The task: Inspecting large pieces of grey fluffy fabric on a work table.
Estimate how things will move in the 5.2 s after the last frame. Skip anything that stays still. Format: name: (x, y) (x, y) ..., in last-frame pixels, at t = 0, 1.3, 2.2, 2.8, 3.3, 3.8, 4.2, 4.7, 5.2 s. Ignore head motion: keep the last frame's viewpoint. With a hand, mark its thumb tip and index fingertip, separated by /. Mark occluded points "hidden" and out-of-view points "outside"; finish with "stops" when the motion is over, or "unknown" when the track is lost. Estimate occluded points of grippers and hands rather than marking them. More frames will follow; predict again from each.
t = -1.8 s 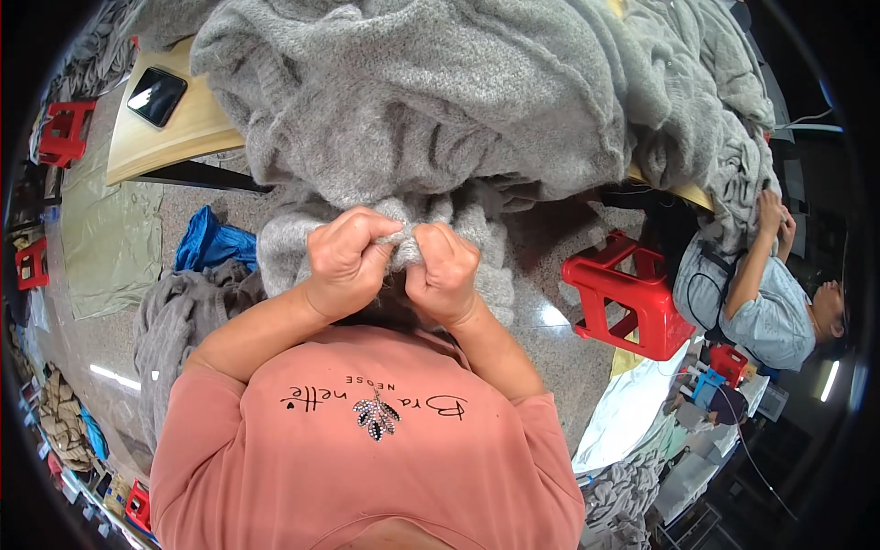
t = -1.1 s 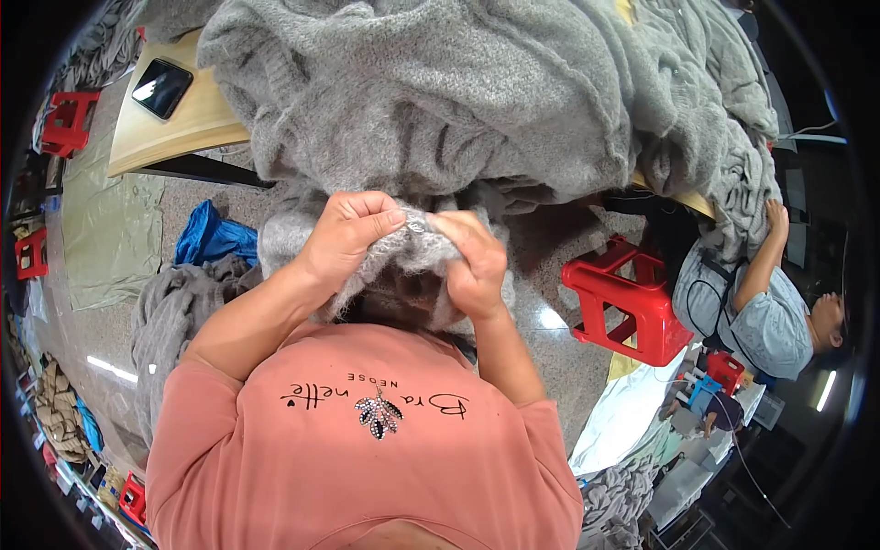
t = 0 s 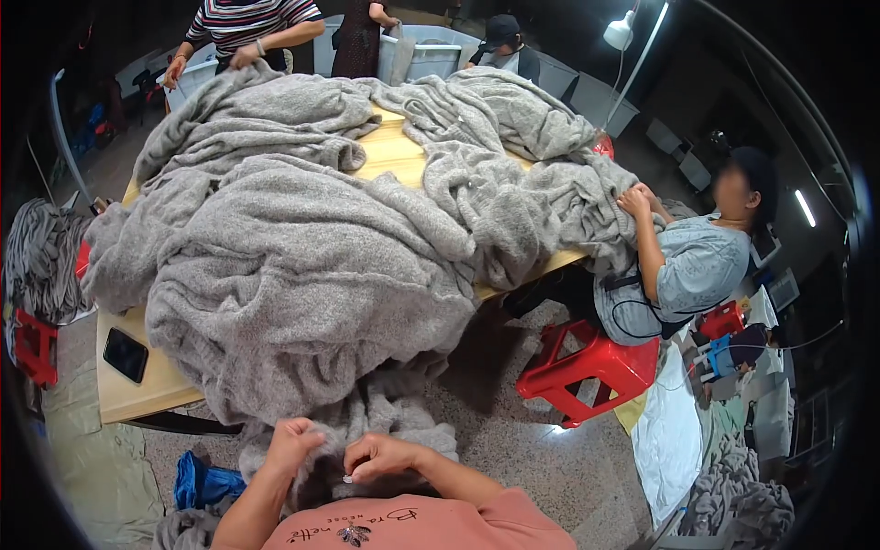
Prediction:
grey fluffy knit garment: (352, 434) (354, 433) (356, 438) (351, 434) (347, 449) (338, 447) (330, 453) stops
left hand: (326, 440)/(325, 439) (343, 450)/(344, 449) (339, 447)/(342, 444) (307, 414)/(309, 416) (305, 426)/(306, 420) (320, 428)/(321, 427) (338, 439)/(338, 437) (332, 439)/(335, 439) (332, 450)/(334, 443)
right hand: (352, 474)/(351, 467) (343, 444)/(345, 442) (340, 436)/(342, 435) (356, 457)/(341, 439) (386, 451)/(375, 436) (388, 442)/(371, 422) (360, 451)/(348, 444) (353, 441)/(341, 436) (357, 442)/(347, 436)

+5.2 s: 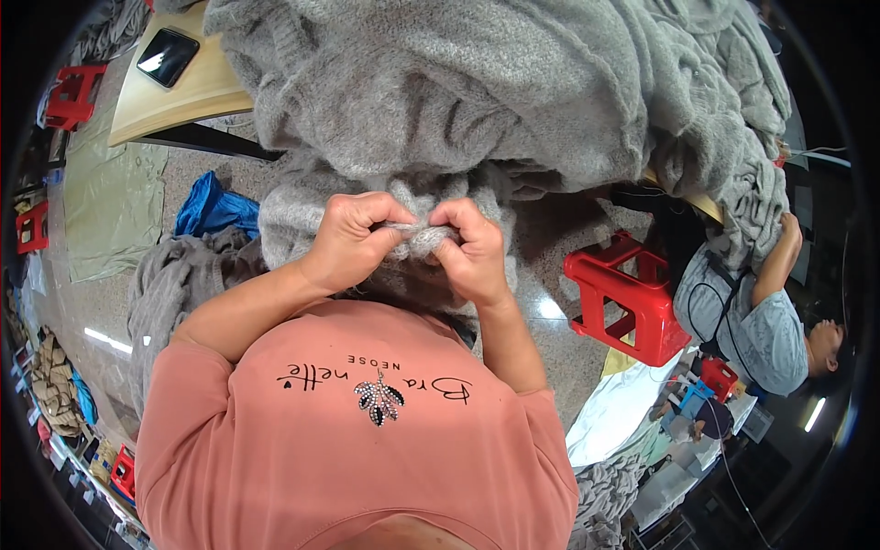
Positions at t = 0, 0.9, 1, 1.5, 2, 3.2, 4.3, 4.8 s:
left hand: (400, 233)/(410, 226) (388, 229)/(402, 219) (389, 233)/(404, 224) (391, 228)/(406, 223) (407, 232)/(418, 216) (415, 249)/(418, 251) (401, 245)/(408, 240) (398, 235)/(419, 223)
right hand: (437, 237)/(431, 224) (431, 240)/(420, 223) (429, 250)/(421, 235) (423, 241)/(422, 232) (446, 245)/(445, 225) (430, 264)/(430, 260) (427, 245)/(423, 244) (423, 255)/(421, 241)

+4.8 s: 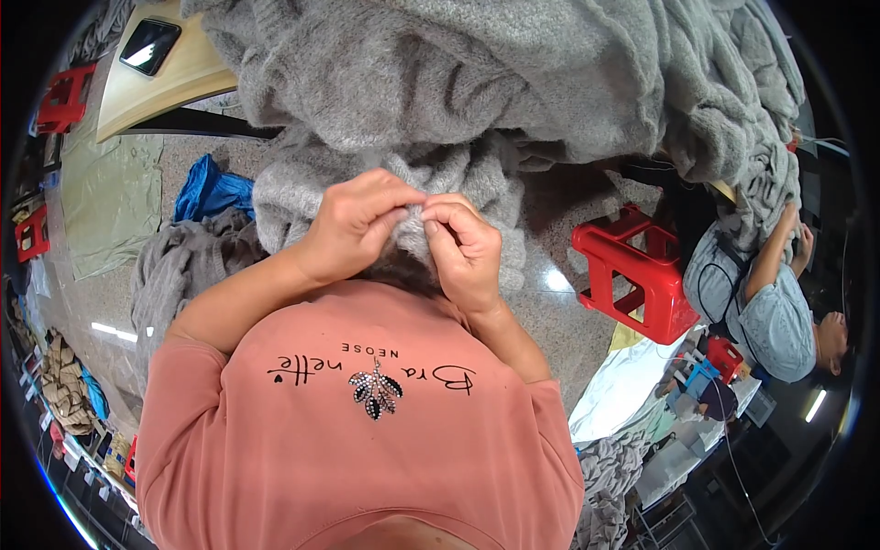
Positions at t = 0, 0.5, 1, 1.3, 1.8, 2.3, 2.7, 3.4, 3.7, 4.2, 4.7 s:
grey fluffy knit garment: (396, 203) (394, 202) (395, 205) (395, 208) (393, 204) (388, 203) (384, 194) (449, 211) (404, 208) (397, 199) (401, 191)
left hand: (398, 211)/(421, 197) (413, 230)/(424, 200) (395, 208)/(401, 206) (398, 227)/(398, 216) (392, 217)/(398, 210) (397, 233)/(398, 228) (386, 204)/(395, 197) (372, 208)/(373, 206) (388, 201)/(396, 194) (397, 206)/(418, 195) (393, 217)/(408, 212)
right hand: (425, 231)/(423, 216) (433, 219)/(427, 206) (413, 217)/(412, 215) (415, 218)/(417, 214) (424, 222)/(426, 213) (431, 243)/(431, 233) (427, 225)/(424, 210) (401, 219)/(405, 216) (435, 203)/(432, 191) (426, 212)/(411, 200) (416, 208)/(405, 205)

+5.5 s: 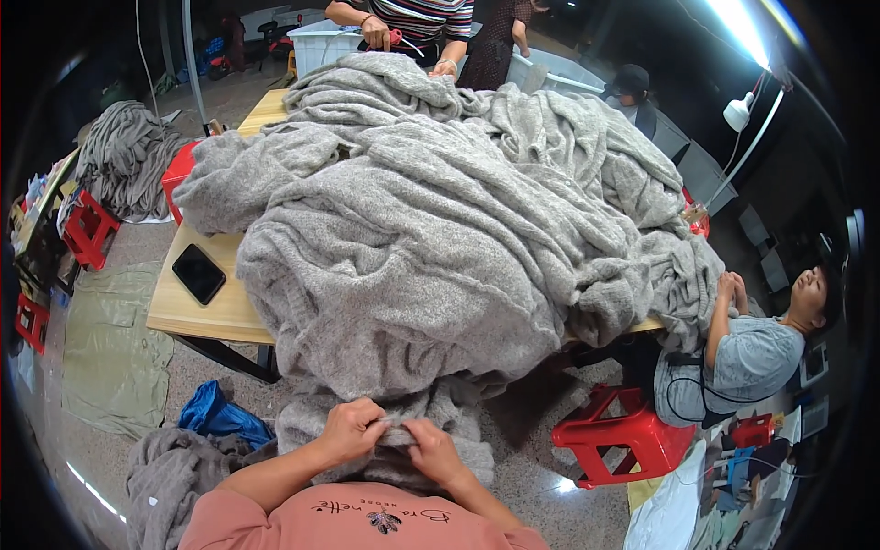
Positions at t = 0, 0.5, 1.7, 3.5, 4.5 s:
left hand: (387, 423)/(381, 420) (394, 435)/(395, 430) (366, 434)/(368, 430) (375, 404)/(374, 408) (407, 429)/(404, 438)
right hand: (413, 443)/(405, 423) (405, 448)/(394, 423) (423, 433)/(418, 427) (425, 444)/(424, 430) (412, 447)/(406, 437)

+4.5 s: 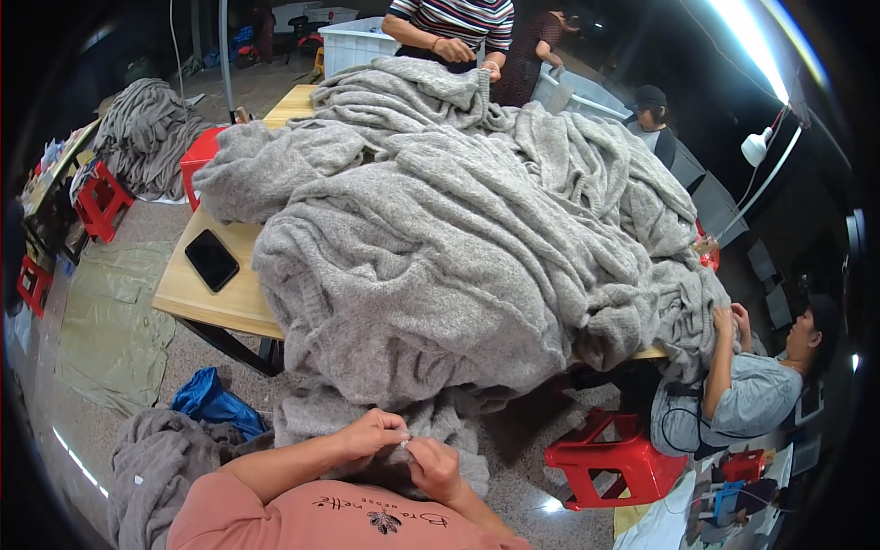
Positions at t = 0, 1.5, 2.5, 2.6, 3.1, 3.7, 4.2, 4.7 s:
left hand: (408, 436)/(405, 445) (391, 435)/(392, 432) (389, 429)/(387, 429) (388, 429)/(387, 429) (389, 428)/(389, 428) (381, 435)/(379, 434) (384, 444)/(384, 441) (386, 434)/(385, 433)
right hand: (412, 454)/(408, 444) (406, 443)/(399, 430) (401, 443)/(397, 437) (401, 442)/(398, 436) (402, 437)/(402, 435) (423, 443)/(421, 432) (399, 443)/(397, 440) (402, 438)/(400, 437)

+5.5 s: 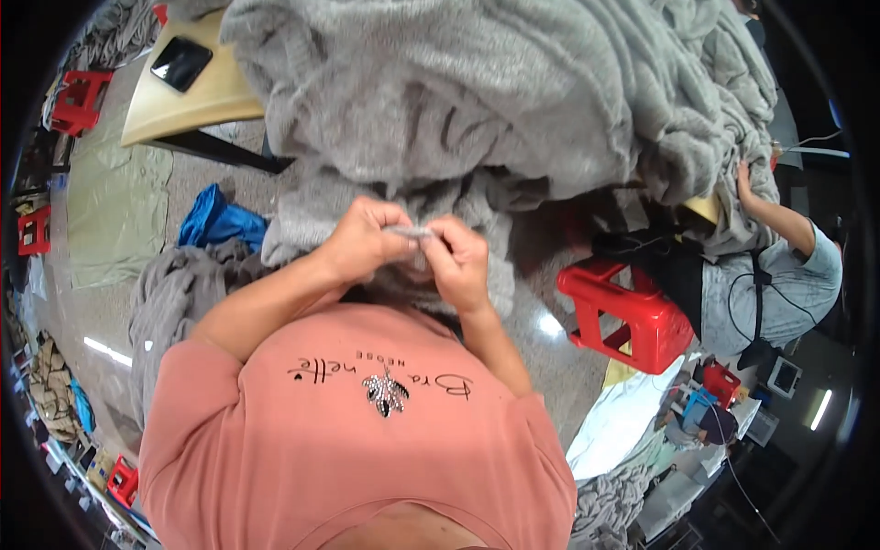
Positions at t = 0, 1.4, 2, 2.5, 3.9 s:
grey fluffy knit garment: (399, 234) (400, 238) (382, 241) (394, 247) (183, 255)
left hand: (414, 245)/(413, 245) (311, 200)/(320, 185) (271, 281)/(280, 270) (344, 262)/(343, 232) unknown
right hand: (425, 238)/(424, 240) (436, 256)/(442, 257) (447, 270)/(448, 262) (413, 314)/(413, 311) (420, 242)/(419, 239)

